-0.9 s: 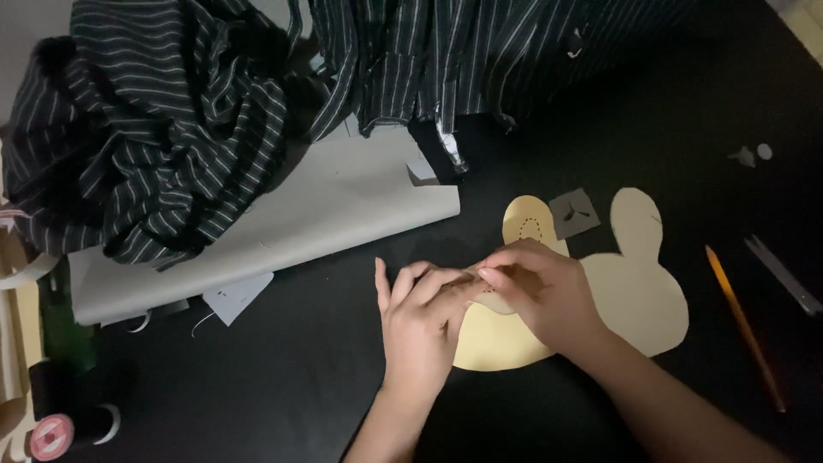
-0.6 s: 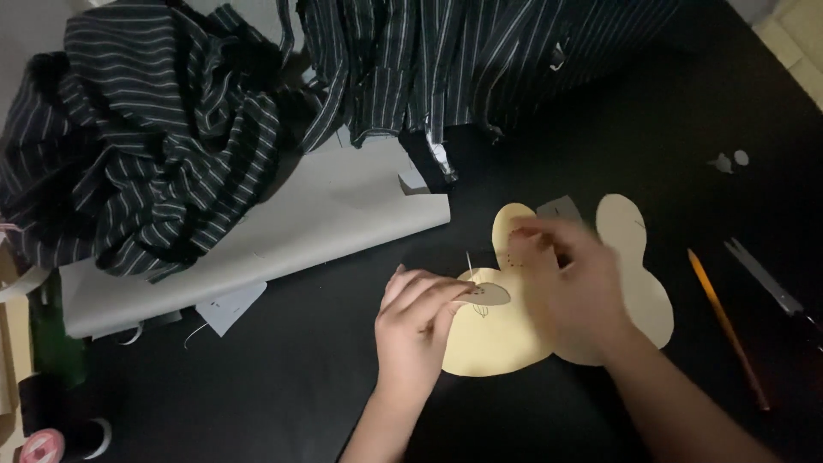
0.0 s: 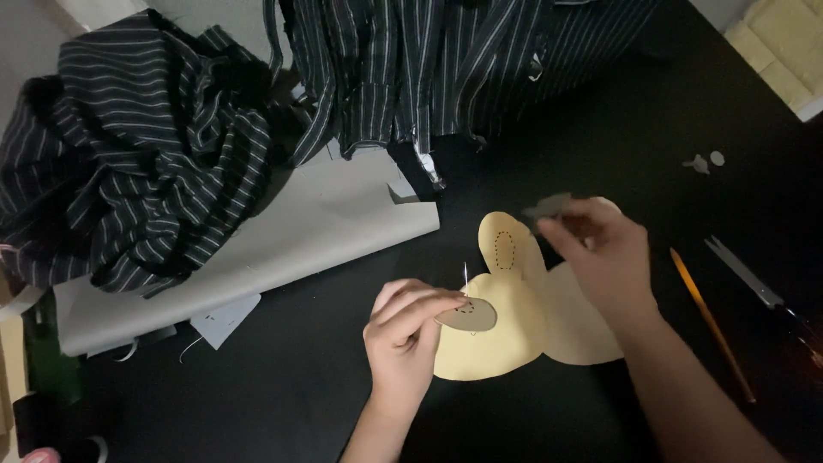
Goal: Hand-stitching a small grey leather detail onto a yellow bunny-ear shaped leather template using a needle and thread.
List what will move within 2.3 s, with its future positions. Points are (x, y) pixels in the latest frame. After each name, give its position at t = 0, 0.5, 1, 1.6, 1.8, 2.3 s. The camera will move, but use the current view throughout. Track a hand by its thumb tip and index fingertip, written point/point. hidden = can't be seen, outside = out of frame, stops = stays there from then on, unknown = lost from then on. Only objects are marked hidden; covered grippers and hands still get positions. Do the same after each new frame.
small grey leather piece: (549, 208) (470, 267) (472, 294) (489, 286) (491, 285) (490, 273)
left hand: (442, 298)/(462, 304) (448, 301)/(466, 306) (451, 303)/(467, 313) (464, 306)/(471, 310) stops
right hand: (543, 235)/(542, 216) (480, 293)/(472, 270) (476, 307)/(473, 303) (483, 295)/(491, 295) (485, 293)/(499, 298) (480, 293)/(489, 291)

